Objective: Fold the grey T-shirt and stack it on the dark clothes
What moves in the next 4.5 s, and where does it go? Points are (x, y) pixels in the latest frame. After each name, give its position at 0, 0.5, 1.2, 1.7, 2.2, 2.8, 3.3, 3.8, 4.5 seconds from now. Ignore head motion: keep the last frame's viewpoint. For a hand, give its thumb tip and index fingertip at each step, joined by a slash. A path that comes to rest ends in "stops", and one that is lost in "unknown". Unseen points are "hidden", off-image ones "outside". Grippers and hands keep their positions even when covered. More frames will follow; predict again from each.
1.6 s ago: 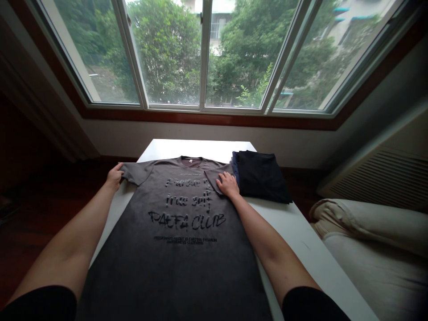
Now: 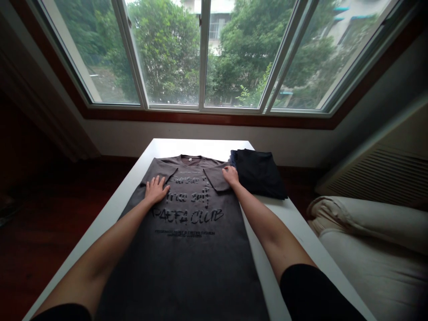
grey T-shirt: (183, 221) (183, 221) (182, 220) (171, 224) (169, 223) (172, 221) (171, 222) (171, 220) (184, 218)
left hand: (169, 186)/(164, 178) (207, 236)/(214, 221) (262, 316)/(265, 310) (198, 302)/(202, 303) outside/(184, 314) (208, 313)/(227, 284) (215, 308)/(215, 301) (214, 309)/(214, 305) (241, 319)/(248, 296)

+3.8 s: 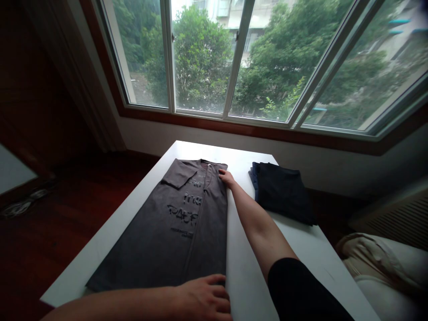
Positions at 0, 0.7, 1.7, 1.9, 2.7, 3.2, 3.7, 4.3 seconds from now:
grey T-shirt: (183, 221) (196, 223) (197, 221) (200, 221) (204, 221) (211, 224) (213, 225) (216, 227)
left hand: outside outside (174, 181)/(175, 177) (178, 178)/(181, 172) (192, 165)/(192, 161) (213, 167)/(215, 167) (219, 176)/(220, 174) (219, 172)/(221, 171)

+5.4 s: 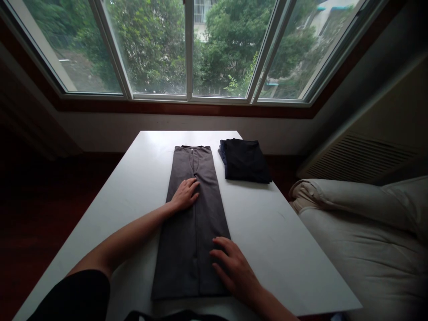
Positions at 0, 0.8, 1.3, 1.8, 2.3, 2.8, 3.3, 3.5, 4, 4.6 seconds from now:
grey T-shirt: (193, 207) (193, 212) (194, 218) (196, 220) (200, 230) outside (194, 214) (194, 214) (195, 218) (195, 227)
left hand: (198, 193)/(200, 183) (157, 275)/(182, 261) (158, 285)/(181, 272) (149, 287)/(180, 282) (153, 304)/(186, 302) outside (176, 180)/(173, 182) (172, 192)/(170, 186) (173, 219)/(174, 203) (148, 283)/(155, 286)
right hand: (218, 264)/(211, 255) (232, 282)/(215, 270) (236, 281)/(218, 272) (244, 289)/(221, 281) (254, 296)/(230, 292) unknown

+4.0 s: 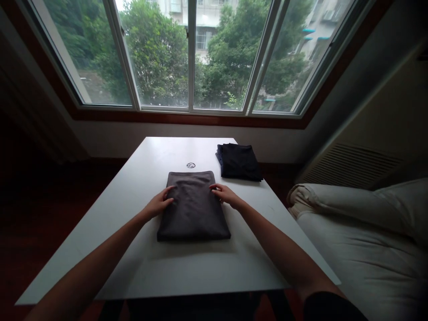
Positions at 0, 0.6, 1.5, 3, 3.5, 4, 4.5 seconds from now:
grey T-shirt: (193, 205) (192, 205) (192, 207) (258, 121) (242, 160) stops
left hand: (174, 201)/(175, 191) (153, 242)/(157, 249) (164, 250)/(171, 246) (231, 97)/(231, 98) (227, 177)/(230, 174) (204, 185)/(206, 180) (187, 196)/(186, 186)
right hand: (211, 192)/(209, 190) (232, 236)/(222, 234) (228, 235)/(220, 233) (312, 98)/(308, 101) (262, 178)/(260, 178) (233, 179)/(233, 173) (209, 196)/(206, 188)

